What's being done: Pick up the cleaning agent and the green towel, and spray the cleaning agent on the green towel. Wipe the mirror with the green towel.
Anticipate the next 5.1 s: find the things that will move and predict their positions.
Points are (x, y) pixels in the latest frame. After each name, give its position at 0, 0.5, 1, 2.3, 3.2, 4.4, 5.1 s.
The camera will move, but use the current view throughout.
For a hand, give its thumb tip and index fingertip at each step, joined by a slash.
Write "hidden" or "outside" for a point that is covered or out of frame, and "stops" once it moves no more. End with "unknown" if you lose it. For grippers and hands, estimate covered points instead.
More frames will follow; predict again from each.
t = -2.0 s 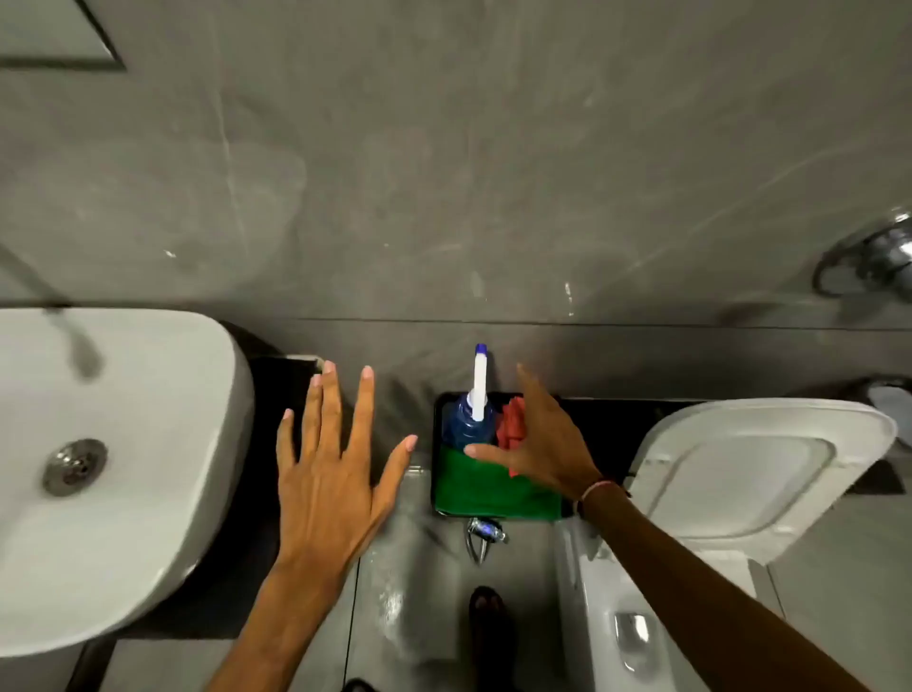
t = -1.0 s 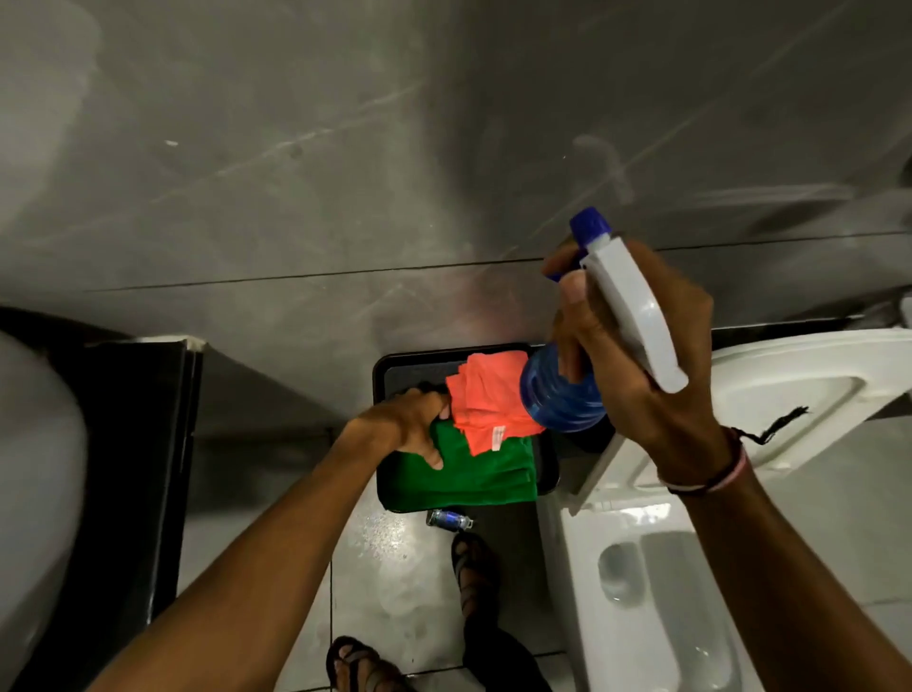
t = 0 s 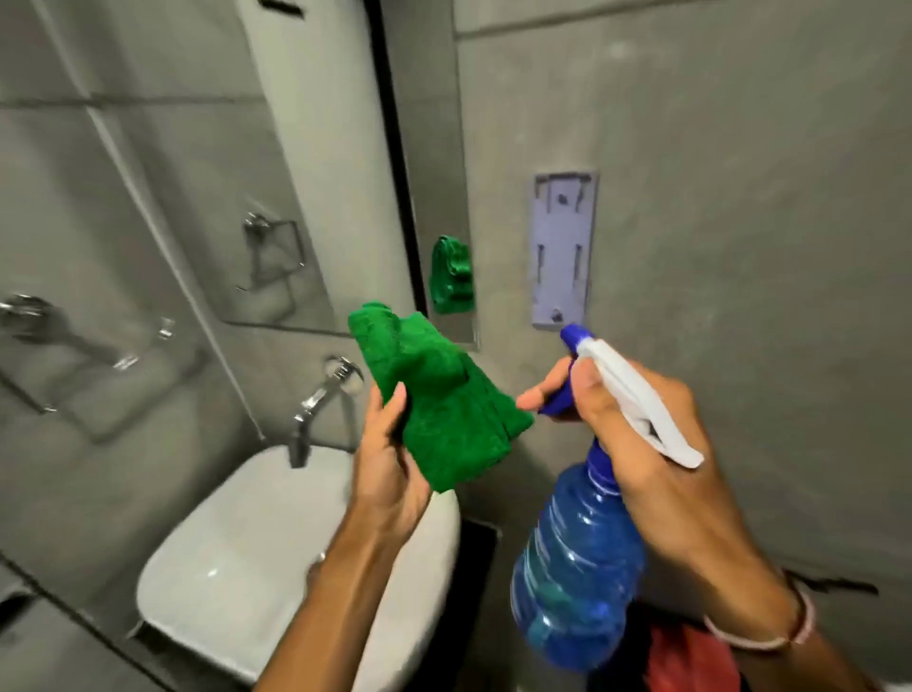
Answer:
blue spray bottle: (587, 528) (413, 487) (432, 473) (479, 505) (625, 574) (650, 601) hidden
green towel: (439, 397) (279, 288) (289, 251) (285, 211) (515, 401) (598, 474) outside
left hand: (416, 389)/(418, 351) (301, 299)/(305, 255) (310, 270)/(313, 222) (308, 241)/(308, 184) (474, 397)/(481, 362) (568, 469)/(572, 426) (246, 58)/(346, 55)
right hand: (575, 362)/(539, 401) (325, 331)/(367, 396) (342, 304)/(378, 383) (386, 325)/(414, 397) (600, 467)/(618, 505) (645, 495)/(623, 484) (286, 41)/(290, 26)

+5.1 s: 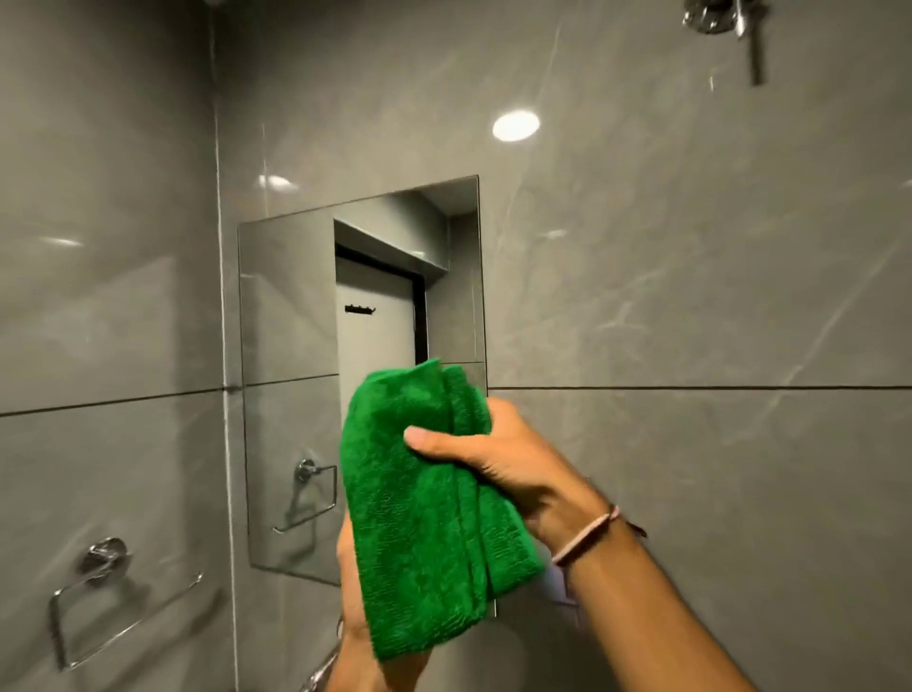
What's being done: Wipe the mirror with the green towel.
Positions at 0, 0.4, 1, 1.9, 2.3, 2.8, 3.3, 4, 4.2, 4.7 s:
green towel: (428, 507) (401, 424) (419, 238) (353, 340) (414, 408) (281, 516) (433, 528) (329, 474) (400, 479) (505, 408)
left hand: (394, 469)/(438, 452) (358, 398)/(396, 370) (437, 223)/(420, 188) (364, 327)/(343, 297) (427, 410)/(418, 376) (269, 507)/(249, 506) (452, 525)/(419, 499) (336, 465)/(310, 445) (418, 477)/(394, 445) (502, 416)/(468, 353)
right hand: (407, 445)/(406, 426) (477, 360)/(500, 326) (493, 294)/(514, 238) (487, 290)/(489, 240) (501, 310)/(492, 261) (491, 318)/(490, 275) (495, 320)/(492, 276) (500, 328)/(496, 283) (488, 334)/(492, 314) (540, 407)/(536, 411)

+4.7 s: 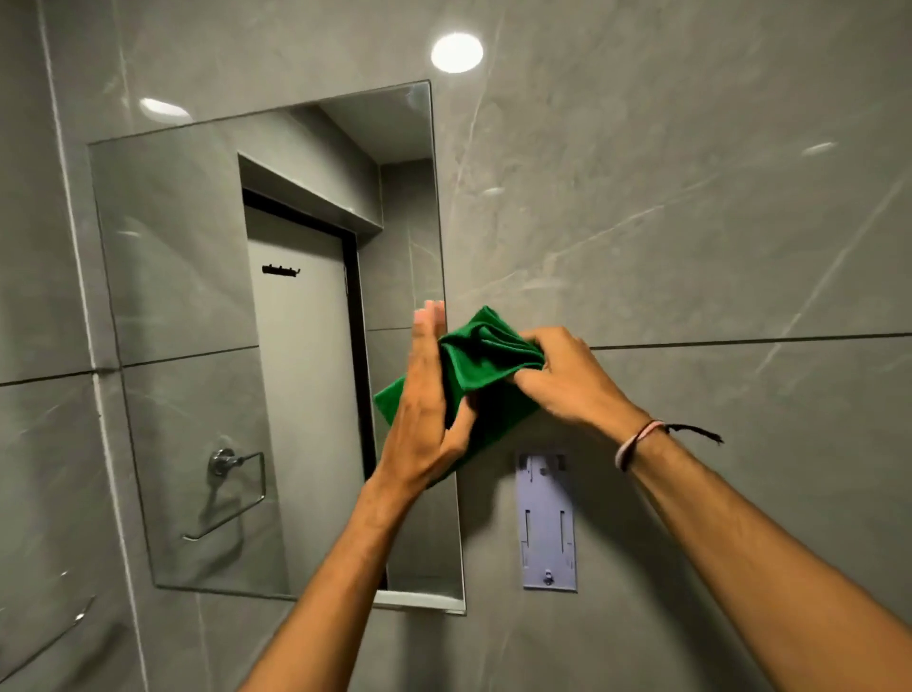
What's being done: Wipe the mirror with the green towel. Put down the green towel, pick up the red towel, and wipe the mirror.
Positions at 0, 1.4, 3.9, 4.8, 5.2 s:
green towel: (475, 380) outside hidden hidden hidden
red towel: hidden outside (319, 263) (166, 270) (226, 325)
left hand: (470, 389)/(426, 313) outside (305, 242)/(240, 202) (164, 234)/(129, 205) (245, 302)/(212, 261)
right hand: (516, 376)/(512, 380) outside (485, 271)/(491, 213) (458, 252)/(472, 184) (452, 251)/(469, 182)

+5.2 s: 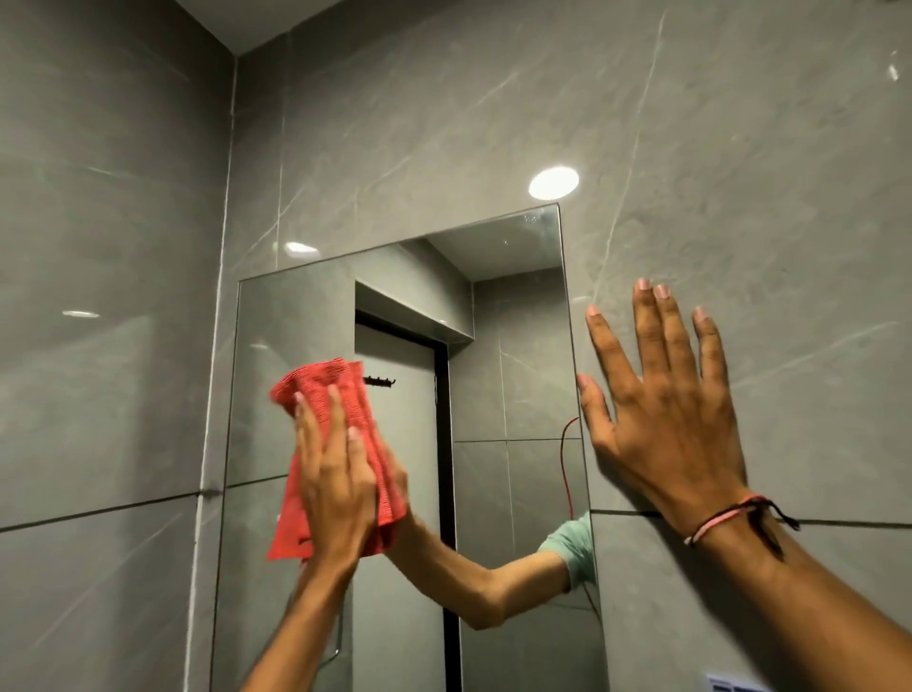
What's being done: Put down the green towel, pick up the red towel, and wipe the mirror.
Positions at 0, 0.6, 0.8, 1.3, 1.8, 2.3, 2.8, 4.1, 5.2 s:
red towel: (331, 457) (432, 305) (311, 323) (322, 427) (499, 413) (259, 544) (453, 550) outside (639, 539)
left hand: (352, 431)/(325, 387) (461, 287)/(450, 237) (320, 290)/(297, 257) (336, 401)/(314, 363) (548, 404)/(530, 342) (257, 501)/(225, 480) (488, 533)/(466, 483) outside (638, 671)/(601, 604)
right hand: (589, 378)/(609, 301) (587, 381)/(609, 305) (587, 380)/(609, 303) (587, 378)/(607, 303) (598, 394)/(611, 315) (600, 396)/(613, 317) (599, 396)/(614, 317) (596, 398)/(614, 321) (708, 548)/(729, 512)

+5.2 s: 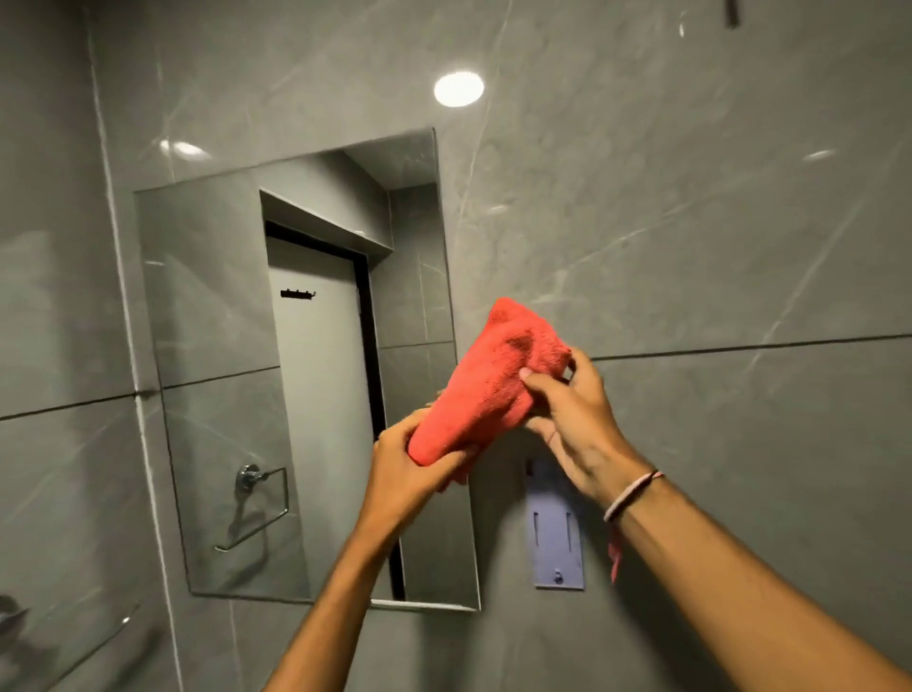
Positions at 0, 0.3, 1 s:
red towel: (487, 382) (615, 499) outside
left hand: (473, 449)/(457, 420) (552, 519)/(562, 499) outside
right hand: (517, 377)/(529, 354) (667, 480)/(663, 461) outside

